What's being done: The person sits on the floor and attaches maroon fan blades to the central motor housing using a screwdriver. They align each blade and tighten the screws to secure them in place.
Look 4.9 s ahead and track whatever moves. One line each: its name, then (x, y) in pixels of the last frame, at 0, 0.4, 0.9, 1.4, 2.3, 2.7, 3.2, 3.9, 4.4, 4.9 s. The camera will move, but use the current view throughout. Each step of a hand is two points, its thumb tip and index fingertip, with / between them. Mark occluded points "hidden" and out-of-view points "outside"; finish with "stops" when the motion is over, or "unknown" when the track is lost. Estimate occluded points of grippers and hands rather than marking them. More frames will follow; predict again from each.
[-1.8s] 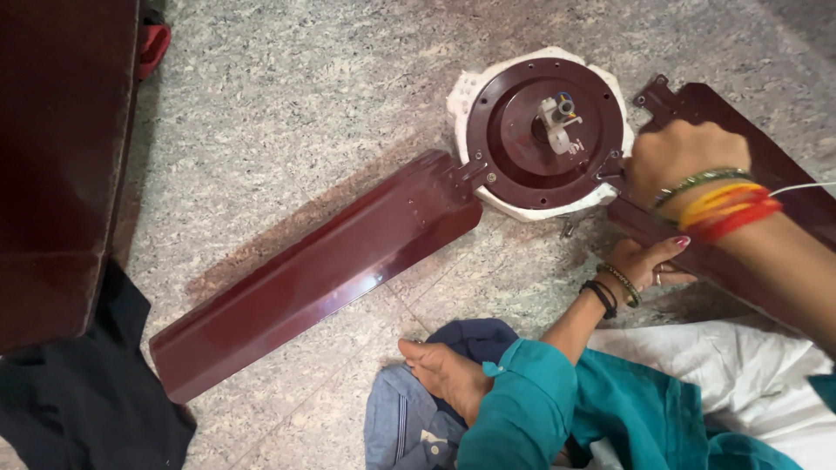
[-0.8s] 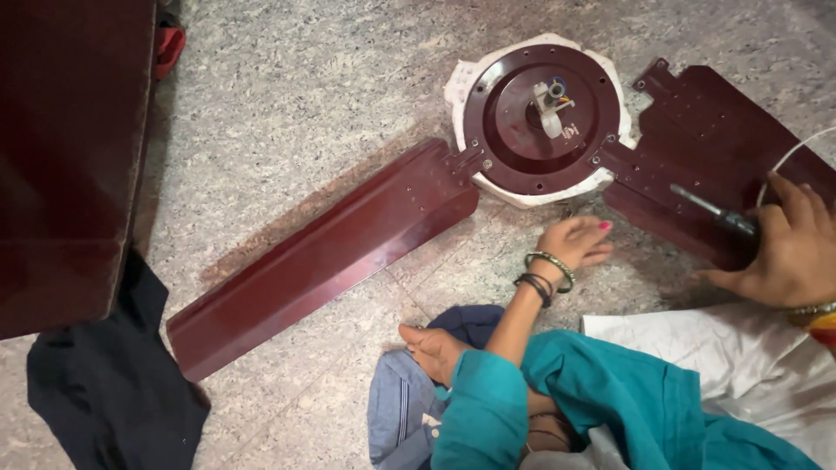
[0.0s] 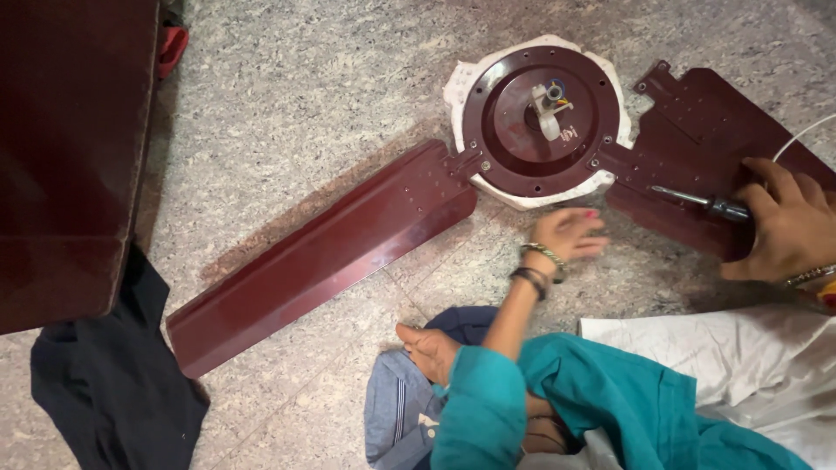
black-handled screwdriver: (718, 206) (714, 201) (714, 201) (713, 199) (708, 208) (712, 204) (708, 204) (700, 192) (707, 130) (687, 132)
left hand: (589, 217)/(592, 213) (537, 218)/(534, 214) (569, 218)/(562, 206) (562, 215)/(565, 199) (633, 116)/(638, 107) (624, 117)/(627, 115) (621, 125)/(624, 126) (592, 191)/(601, 169) (586, 196)/(603, 178) (587, 192)/(603, 176)
right hand: (729, 270)/(740, 193) (726, 266)/(734, 190) (723, 264)/(737, 189) (717, 265)/(739, 196) (691, 224)/(738, 207) (694, 218)/(727, 205) (692, 216)/(729, 206) (705, 209)/(725, 189) (721, 150)/(738, 123) (698, 153)/(704, 117)

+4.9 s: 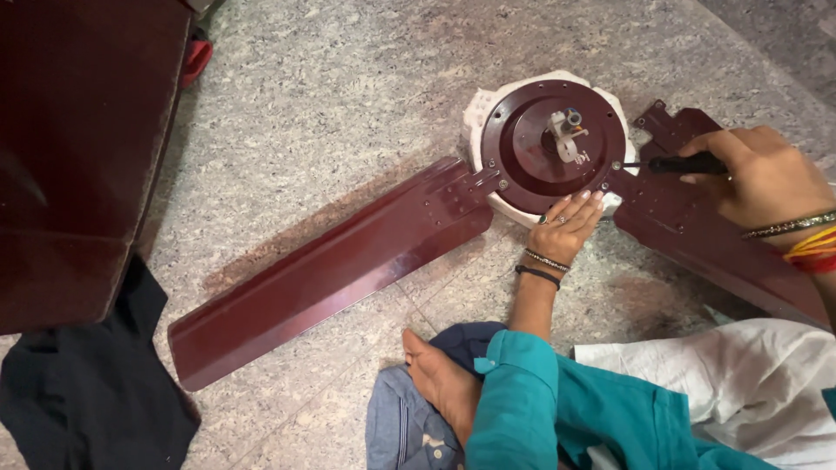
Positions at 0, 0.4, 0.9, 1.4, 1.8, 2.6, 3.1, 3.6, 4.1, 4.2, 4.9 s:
black-handled screwdriver: (679, 164) (671, 163) (673, 157) (673, 157) (665, 149) (651, 146) stops
right hand: (690, 183)/(694, 152) (683, 177)/(683, 142) (688, 173)/(687, 141) (698, 176)/(684, 143) (669, 157)/(669, 128) (657, 132)/(700, 122) (660, 135)/(707, 127) (652, 131)/(705, 116) (668, 145)/(704, 112) (661, 137)/(704, 113) (647, 112)/(688, 118)

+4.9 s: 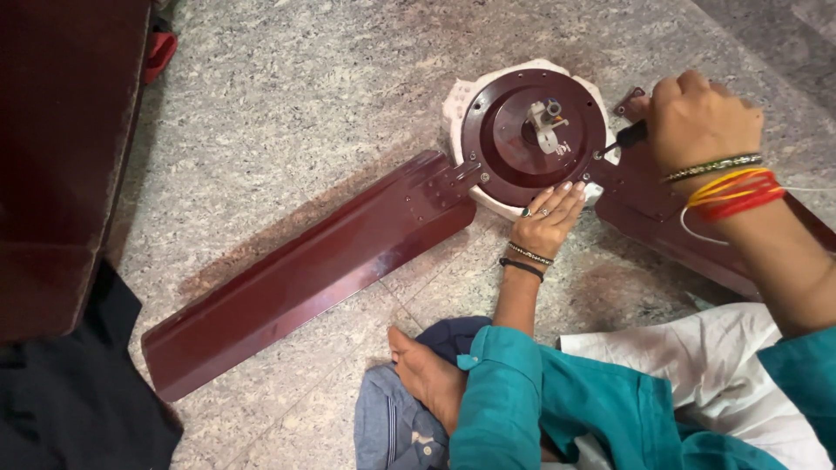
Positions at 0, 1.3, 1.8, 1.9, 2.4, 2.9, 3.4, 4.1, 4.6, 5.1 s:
right hand: (627, 100)/(667, 106) (624, 110)/(653, 107) (627, 123)/(664, 104) (628, 111)/(673, 112) (622, 121)/(662, 96) (631, 117)/(677, 100) (644, 131)/(671, 91) (655, 141)/(670, 103) (624, 110)/(677, 122) (635, 127)/(676, 98)

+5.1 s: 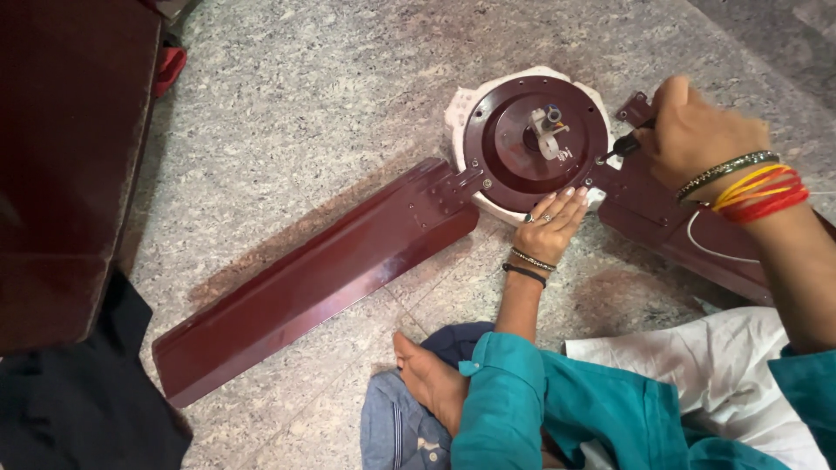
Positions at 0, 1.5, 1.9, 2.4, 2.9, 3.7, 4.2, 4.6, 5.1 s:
black-handled screwdriver: (628, 144) (627, 148) (625, 145) (629, 146) (629, 145) (629, 151) (632, 124) hidden hidden
left hand: (573, 215)/(587, 201) (573, 217)/(587, 202) (573, 216)/(586, 202) (573, 216)/(587, 202) (572, 215)/(585, 201) (617, 192)/(614, 164) (639, 138)/(671, 91) (671, 110)/(653, 97) (694, 118)/(697, 97)
right hand: (637, 133)/(678, 104) (637, 143)/(668, 112) (637, 119)/(669, 95) (630, 114)/(676, 114) (638, 153)/(653, 109) (636, 115)/(684, 135) (676, 171)/(671, 169) (614, 273)/(611, 265) (609, 276)/(608, 267)

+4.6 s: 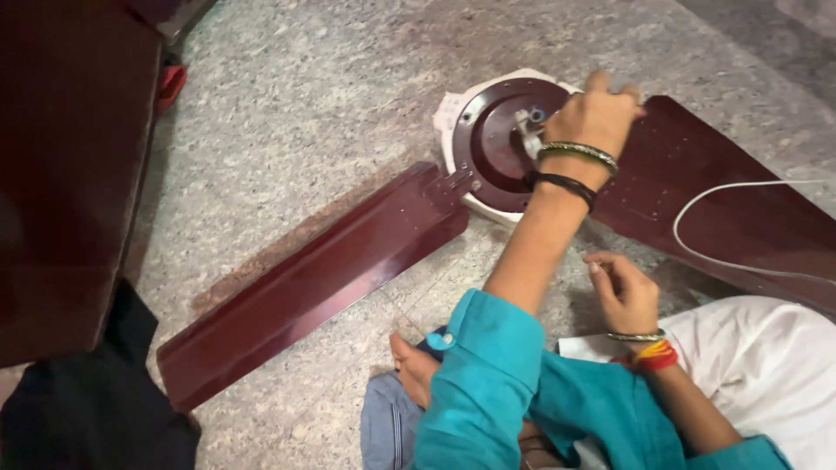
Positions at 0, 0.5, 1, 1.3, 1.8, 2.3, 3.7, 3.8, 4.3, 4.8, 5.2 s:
left hand: (642, 102)/(625, 90) (662, 109)/(664, 89) (640, 104)/(616, 95) (621, 114)/(626, 100) (642, 111)/(648, 103) (629, 108)/(627, 106) (643, 115)/(624, 110) (634, 110)/(623, 105) (668, 129)/(668, 124) (622, 135)/(647, 119) (632, 127)/(642, 107)
right hand: (596, 266)/(593, 259) (590, 269)/(589, 260) (588, 269)/(587, 261) (586, 268)/(584, 260) (587, 270)/(585, 262) (583, 270)/(582, 262) (580, 279)/(576, 268) (580, 279)/(576, 268) (578, 280)/(575, 266) (587, 272)/(583, 259) (615, 154)/(645, 119)

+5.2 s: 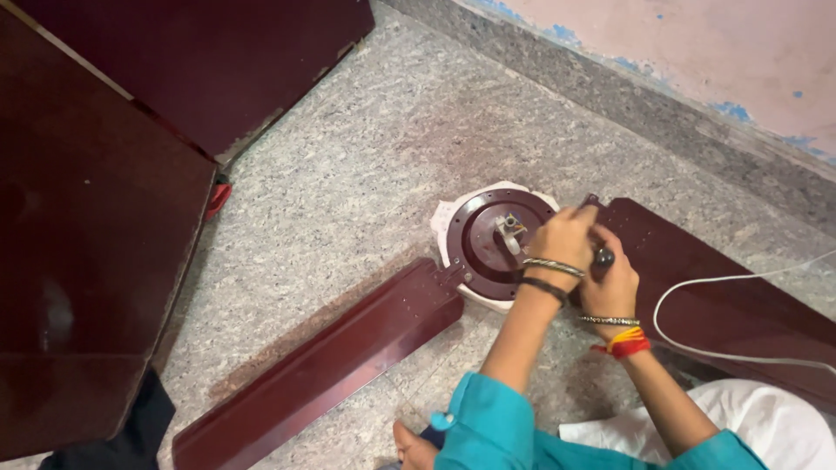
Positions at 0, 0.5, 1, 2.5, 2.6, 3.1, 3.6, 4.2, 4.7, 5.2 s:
black-handled screwdriver: (602, 258) (594, 242) (591, 238) (584, 240) (579, 244) (583, 253) (580, 258) (569, 235) (573, 236) (578, 252)
left hand: (587, 232)/(592, 217) (591, 232)/(589, 224) (543, 245)/(549, 220) (511, 305)/(507, 261) (491, 334)/(502, 291) (331, 440)/(368, 391) (410, 393)/(420, 373) (515, 356)/(530, 321) (419, 355)/(414, 282) (410, 350)/(418, 275)
right hand: (576, 254)/(594, 227) (582, 251)/(584, 212) (582, 237)/(601, 223) (594, 246)/(593, 214) (593, 243)/(590, 217) (602, 259)/(596, 240) (574, 257)/(595, 242) (567, 238)/(591, 219) (572, 241)/(600, 210) (574, 239)/(617, 249)

